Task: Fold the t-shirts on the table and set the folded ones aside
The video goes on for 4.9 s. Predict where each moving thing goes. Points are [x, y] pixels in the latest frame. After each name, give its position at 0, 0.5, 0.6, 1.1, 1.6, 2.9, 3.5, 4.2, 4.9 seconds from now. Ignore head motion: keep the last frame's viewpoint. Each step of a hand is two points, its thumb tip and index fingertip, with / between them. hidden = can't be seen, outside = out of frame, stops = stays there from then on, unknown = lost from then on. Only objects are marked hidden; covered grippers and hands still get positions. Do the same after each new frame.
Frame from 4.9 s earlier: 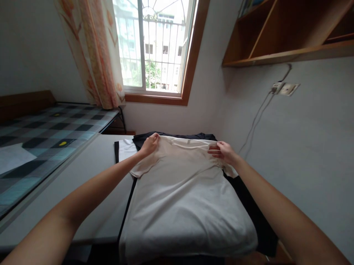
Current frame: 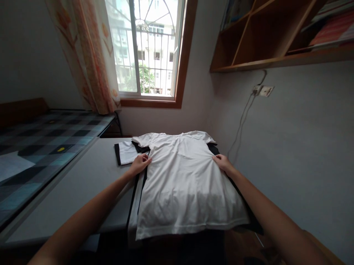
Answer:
large white t-shirt: [127, 152] [127, 152] [127, 152] [127, 152] [127, 152] [127, 152] [127, 152] [127, 152] [136, 156]
left hand: [152, 159]/[148, 162] [150, 160]/[147, 165] [149, 160]/[146, 166] [153, 169]/[150, 165] [150, 181]/[151, 178] [161, 167]/[158, 157] [154, 160]/[152, 152] [151, 160]/[150, 153] [131, 162]/[139, 154]
right hand: [212, 157]/[212, 159] [217, 164]/[221, 164] [216, 169]/[220, 173] [230, 183]/[226, 177] unknown

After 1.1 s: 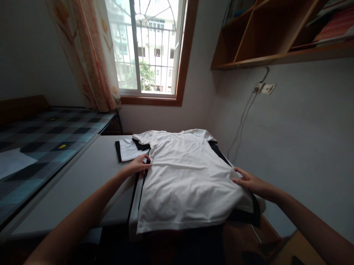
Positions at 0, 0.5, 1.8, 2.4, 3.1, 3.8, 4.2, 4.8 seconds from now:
large white t-shirt: [128, 149] [128, 149] [128, 149] [128, 149] [128, 149] [137, 153] [139, 153] hidden
left hand: [154, 166]/[151, 162] [150, 177]/[152, 175] [161, 164]/[159, 155] [155, 157]/[153, 149] [152, 157]/[151, 150] [132, 159]/[139, 151] [135, 152]/[134, 154] unknown

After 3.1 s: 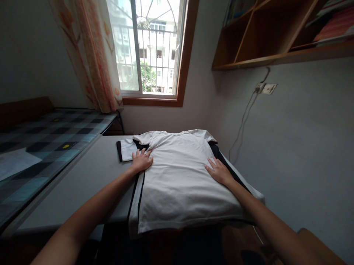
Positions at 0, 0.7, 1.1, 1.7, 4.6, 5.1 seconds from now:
cream t-shirt: [184, 175] [184, 175] [184, 175] [182, 175] [158, 171] [160, 170]
black printed t-shirt: [219, 155] [219, 155] [219, 155] [220, 155] [217, 178] [214, 178]
large white t-shirt: [127, 149] [138, 153] [140, 153] hidden [220, 188] [221, 187]
plain black t-shirt: [119, 151] [119, 145] [118, 146] hidden [116, 142] [117, 141]
left hand: [152, 157]/[151, 150] [132, 159]/[140, 151] [136, 152]/[134, 154] unknown

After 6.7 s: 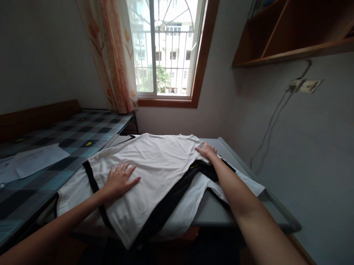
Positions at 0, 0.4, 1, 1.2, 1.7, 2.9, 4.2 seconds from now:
cream t-shirt: [150, 166] [152, 165] [170, 157] [168, 158] [168, 156] [169, 155] [178, 152]
black printed t-shirt: [174, 195] [174, 196] [178, 193] [176, 195] [182, 190] [183, 179] [186, 173]
large white t-shirt: [187, 206] [187, 209] [184, 213] [184, 212] [182, 209] [160, 198] [200, 191]
plain black t-shirt: [217, 199] [217, 199] [230, 208] [229, 206] [230, 208] [218, 215] [195, 206]
left hand: [139, 178]/[135, 167] [131, 175]/[123, 163] [152, 163]/[148, 155] [165, 181]/[161, 164] [167, 200]/[174, 179] [149, 185]/[164, 176] [140, 170]/[147, 155]
right hand: [196, 148]/[204, 144] [201, 149]/[203, 147] [222, 154]/[225, 152] [222, 153]/[225, 152] [222, 154]/[226, 154] [220, 159]/[224, 160] [220, 171]/[220, 163]

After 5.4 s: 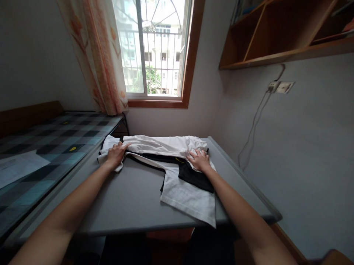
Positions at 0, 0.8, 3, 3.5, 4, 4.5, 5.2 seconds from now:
black printed t-shirt: [166, 158] [163, 159] [186, 167] [186, 168] [187, 168] [184, 161] [183, 164]
large white t-shirt: [177, 185] [176, 183] [177, 184] [177, 184] [177, 183] [175, 174] [172, 178]
plain black t-shirt: [163, 185] [164, 181] [163, 181] [163, 181] [165, 182] [163, 174] [158, 176]
left hand: [123, 149]/[130, 144] [113, 163]/[123, 154] [116, 170]/[126, 160] unknown
right hand: [187, 157]/[189, 152] [190, 156]/[191, 151] [202, 157]/[207, 159] [201, 154]/[204, 153] [203, 160]/[201, 153] [195, 152]/[193, 149] [197, 157]/[195, 154]

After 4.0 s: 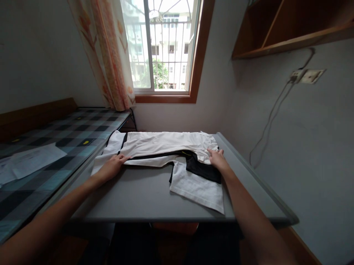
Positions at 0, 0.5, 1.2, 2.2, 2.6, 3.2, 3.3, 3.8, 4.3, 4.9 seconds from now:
black printed t-shirt: [194, 164] [190, 157] [189, 160] [191, 174] [191, 174] [192, 178] stops
large white t-shirt: [184, 178] [182, 170] [178, 173] [181, 194] [181, 194] [181, 198] stops
plain black t-shirt: [171, 177] [169, 169] [164, 171] [163, 190] [164, 190] [164, 195] stops
left hand: [121, 163]/[131, 157] [126, 148]/[131, 145] [120, 146]/[126, 145] [110, 161]/[119, 159] [108, 164]/[118, 162] unknown
right hand: [211, 156]/[208, 149] [203, 148]/[201, 145] [204, 153]/[202, 150] [211, 167]/[207, 161] [211, 167]/[208, 162] [209, 159]/[212, 161] [203, 152]/[205, 153] [193, 152]/[195, 147] [211, 147]/[214, 143] [203, 151]/[205, 146]

